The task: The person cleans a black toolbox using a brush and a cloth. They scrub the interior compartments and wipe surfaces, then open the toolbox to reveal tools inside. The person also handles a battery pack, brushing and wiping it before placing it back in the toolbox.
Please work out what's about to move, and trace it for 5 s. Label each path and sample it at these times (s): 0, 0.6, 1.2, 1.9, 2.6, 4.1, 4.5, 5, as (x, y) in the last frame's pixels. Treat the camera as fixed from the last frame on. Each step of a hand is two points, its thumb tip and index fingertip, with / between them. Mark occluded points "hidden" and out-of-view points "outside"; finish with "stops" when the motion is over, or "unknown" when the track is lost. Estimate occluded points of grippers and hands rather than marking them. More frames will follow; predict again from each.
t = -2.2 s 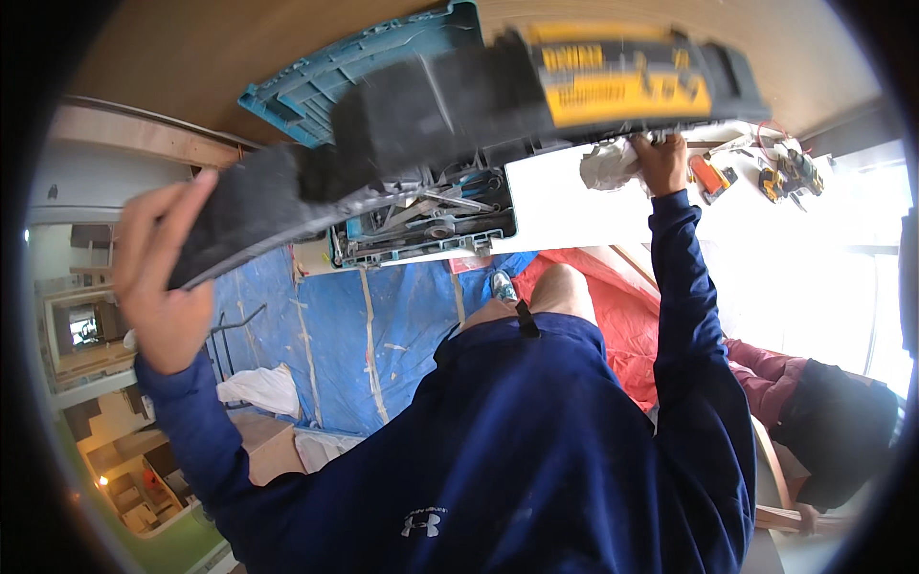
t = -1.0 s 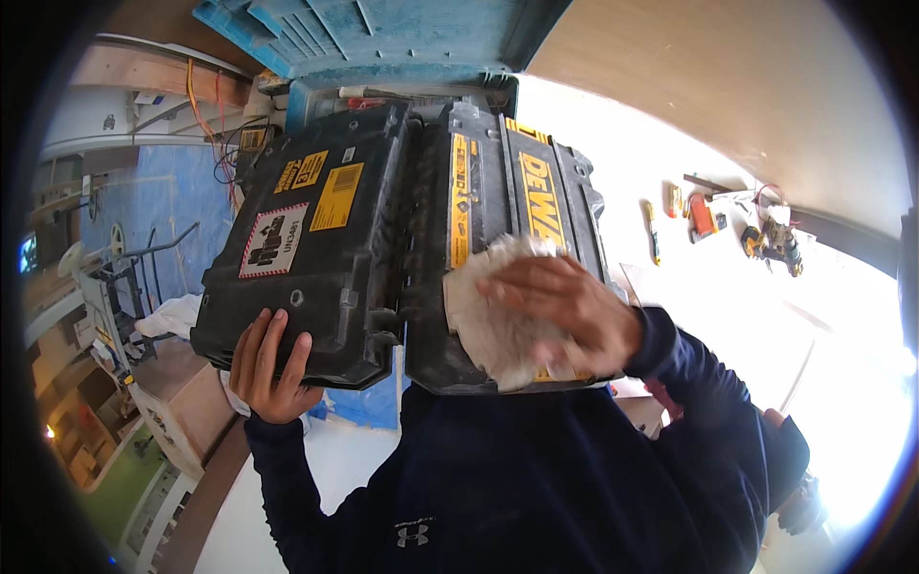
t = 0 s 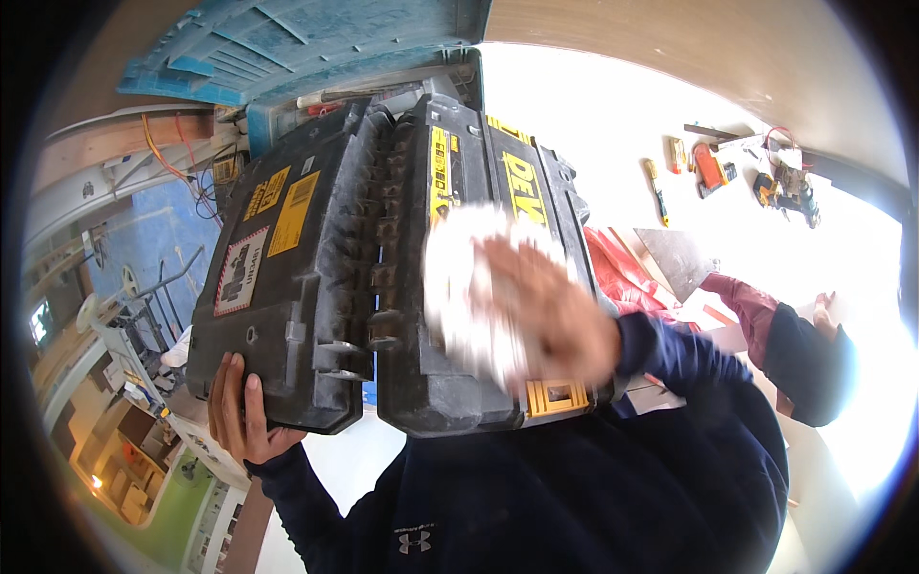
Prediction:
black and yellow DeWalt tool case: (381, 265) (403, 250) (460, 258) (337, 296) (362, 285) (477, 276) (465, 210) (601, 181)
white cloth: (481, 294) (551, 358) (553, 243) (435, 220) (330, 156) (623, 346) (622, 354) (621, 364)
left hand: (313, 412)/(249, 370) (310, 400)/(249, 362) (290, 374)/(247, 353) (338, 376)/(337, 358) (345, 373)/(357, 359) (329, 359)/(316, 343) (314, 320)/(301, 284) (342, 440)/(809, 351)
right hand: (502, 354)/(462, 264) (562, 410)/(539, 339) (524, 294)/(534, 225) (472, 274)/(426, 229) (337, 206)/(327, 190) (612, 369)/(623, 347) (595, 315)/(623, 286) (626, 281)/(639, 249)

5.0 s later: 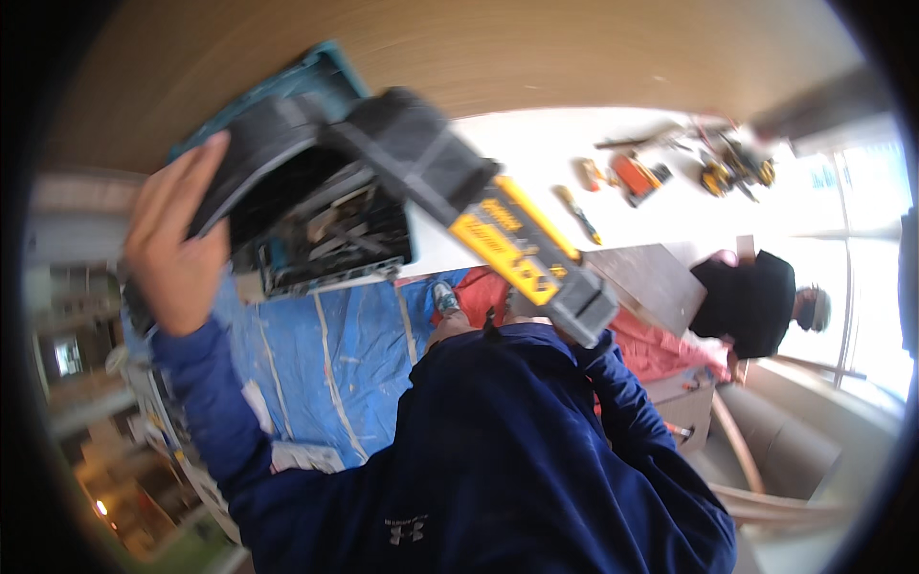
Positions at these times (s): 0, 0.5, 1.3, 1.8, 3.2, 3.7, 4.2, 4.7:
black and yellow DeWalt tool case: (395, 179) (528, 194) (522, 266) (530, 267) (513, 257) (531, 258) (525, 257) (516, 260)
white cloth: (555, 378) (563, 391) (541, 429) (544, 429) (655, 328) (594, 233) (619, 266) (643, 301)
paintbrush with blue and yellow handle: (579, 215) hidden hidden hidden hidden hidden (624, 208) (629, 216)
left hand: (207, 219)/(223, 143) (536, 28)/(607, 67) (608, 195)/(613, 203) (589, 189)/(600, 191) (439, 343)/(444, 344) (406, 347)/(414, 352) (407, 348)/(416, 351) (431, 346)/(436, 350)
right hand: (542, 295)/(557, 265) (574, 377)/(578, 363) (564, 403)/(560, 393) (563, 396)/(555, 389) (663, 319)/(659, 305) (590, 237)/(592, 228) (637, 231)/(643, 220) (644, 271)/(650, 264)

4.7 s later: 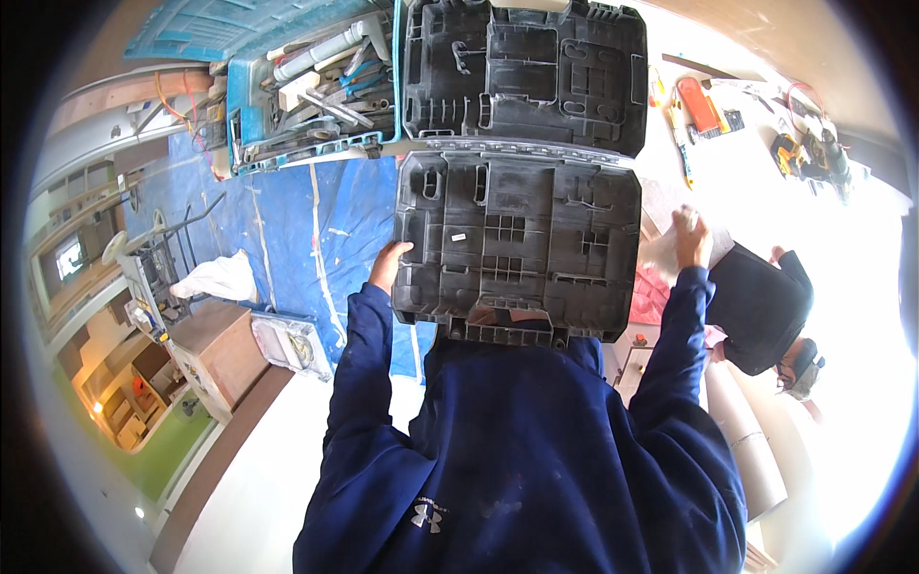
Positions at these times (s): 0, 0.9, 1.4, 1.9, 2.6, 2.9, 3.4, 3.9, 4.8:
black and yellow DeWalt tool case: (520, 158) (520, 151) (505, 114) (481, 112) stops
white cloth: (666, 247) (550, 222) (507, 164) (527, 189) (483, 210) (384, 201) (287, 169) (223, 146) (184, 92)
black and yellow battery charger: (214, 126) (214, 126) (214, 126) (214, 126) (214, 126) (214, 126) (220, 120) (160, 168) (134, 204)
left hand: (406, 241)/(413, 245) (439, 221)/(445, 221) (432, 206)/(437, 212) (405, 202)/(411, 197) (233, 155)/(216, 155) (253, 128)/(226, 130) (244, 124)/(240, 124) (188, 171)/(192, 154) (168, 213)/(173, 175)
right hand: (677, 214)/(686, 208) (563, 184)/(585, 176) (536, 131)/(554, 116) (559, 163)/(572, 159) (499, 181)/(516, 180) (390, 182)/(406, 174) (281, 166)/(301, 147) (212, 171)/(235, 145) (169, 75)/(180, 60)

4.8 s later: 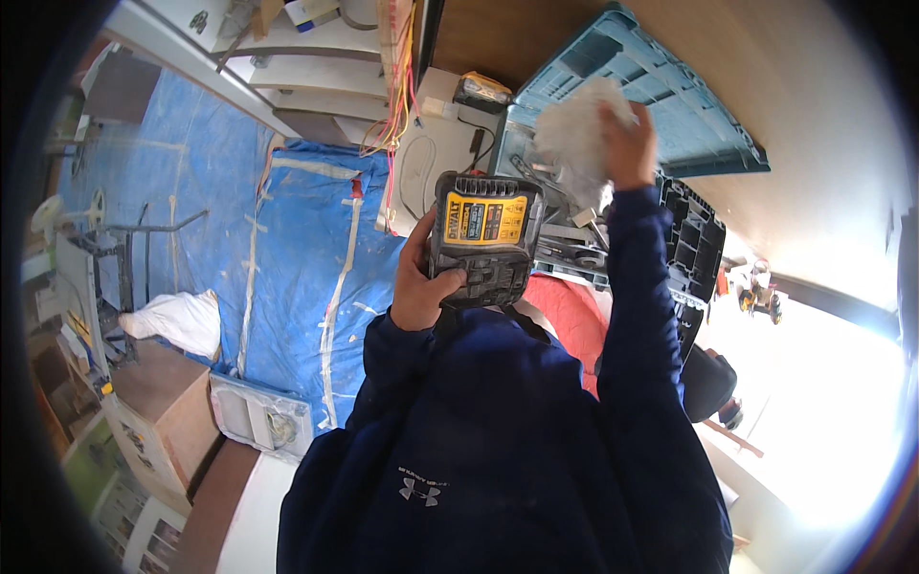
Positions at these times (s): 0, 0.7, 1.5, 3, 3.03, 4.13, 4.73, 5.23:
white cloth: (577, 141) (590, 360) (541, 272) (494, 222) (517, 208) (541, 223) stops
black and yellow battery charger: (485, 240) (576, 252) (470, 227) (395, 253) (398, 254) (431, 273) (352, 257) (258, 263)
paintbrush with blue and yellow handle: (708, 297) (708, 297) (708, 297) (708, 297) (708, 297) hidden (445, 222) (328, 320)
left hand: (460, 275)/(440, 206) (536, 323)/(519, 222) (423, 205)/(504, 165) (317, 254)/(360, 169) (313, 252)/(365, 171) (373, 270)/(379, 210) (287, 254)/(334, 196) (218, 269)/(275, 187)
right hand: (596, 108)/(602, 104) (595, 306)/(579, 243) (555, 240)/(554, 217) (503, 245)/(508, 216) (525, 228)/(535, 203) (698, 325)/(693, 324) (480, 249)/(461, 230) (374, 305)/(354, 289)

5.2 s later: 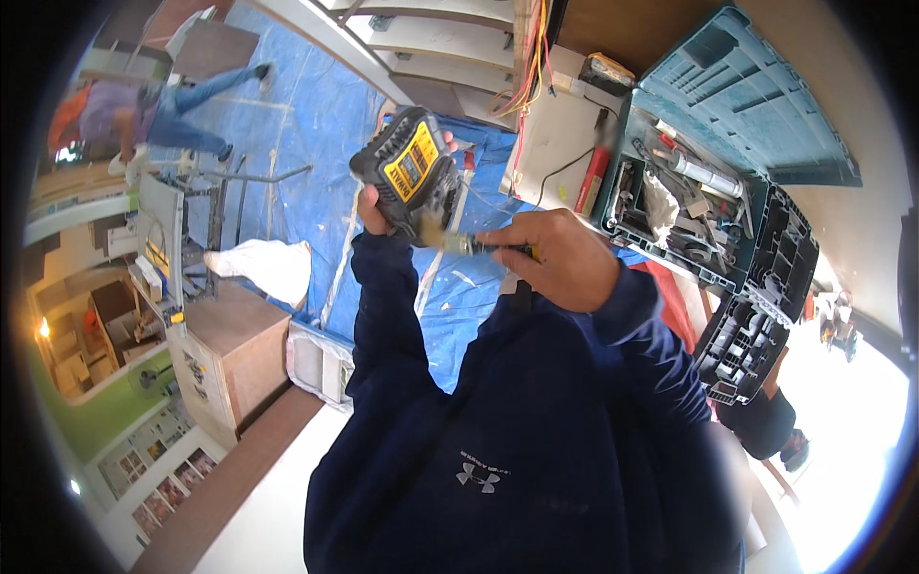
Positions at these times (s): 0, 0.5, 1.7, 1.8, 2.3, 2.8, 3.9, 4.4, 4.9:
black and yellow battery charger: (408, 172) (384, 140) (482, 137) (508, 148) (513, 159) (476, 143) (421, 168) (418, 172) (428, 171)
paintbrush with blue and yellow handle: (471, 243) (538, 181) (701, 282) (716, 294) (589, 217) (556, 170) (542, 221) (558, 191) (502, 212)
left hand: (352, 181)/(418, 120) (324, 168)/(386, 103) (466, 102)/(502, 105) (496, 108)/(527, 121) (501, 110)/(522, 121) (439, 101)/(493, 111) (422, 122)/(469, 103) (415, 127)/(464, 114) (375, 140)/(467, 103)
right hand: (515, 240)/(497, 222) (477, 197)/(467, 188) (577, 194)/(567, 183) (613, 214)/(598, 202) (588, 208)/(581, 193) (572, 211)/(565, 190) (543, 221)/(534, 210) (562, 201)/(557, 191) (551, 226)/(545, 206)

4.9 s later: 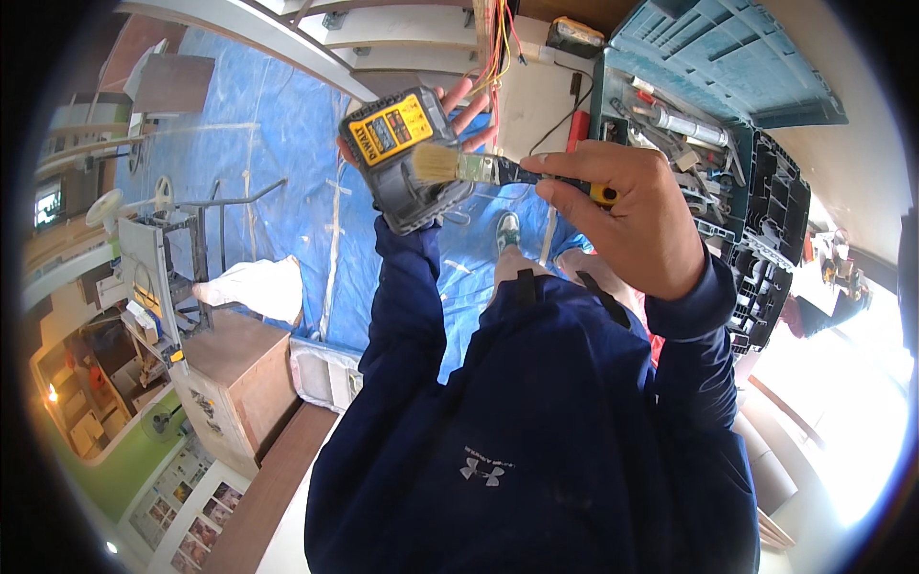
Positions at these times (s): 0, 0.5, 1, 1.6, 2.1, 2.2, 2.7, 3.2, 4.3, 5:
black and yellow battery charger: (406, 159) (404, 157) (397, 165) (389, 169) (394, 165) (392, 165) (395, 150) (398, 149) (485, 190) (487, 184)
paintbrush with blue and yellow handle: (505, 171) (488, 211) (492, 134) (481, 153) (482, 185) (500, 135) (492, 150) (496, 179) (548, 155) (532, 114)
left hand: (346, 137)/(438, 83) (320, 155)/(416, 78) (310, 168)/(403, 84) (304, 173)/(397, 96) (310, 168)/(401, 91) (309, 168)/(396, 92) (332, 158)/(404, 103) (339, 151)/(404, 103) (514, 240)/(481, 150) (508, 227)/(477, 144)
right hand: (549, 195)/(539, 175) (539, 190)/(539, 191) (511, 176)/(515, 175) (504, 162)/(512, 163) (513, 155)/(514, 154) (519, 157)/(519, 160) (502, 190)/(500, 182) (514, 202)/(508, 199) (575, 168)/(568, 159) (560, 168)/(560, 162)

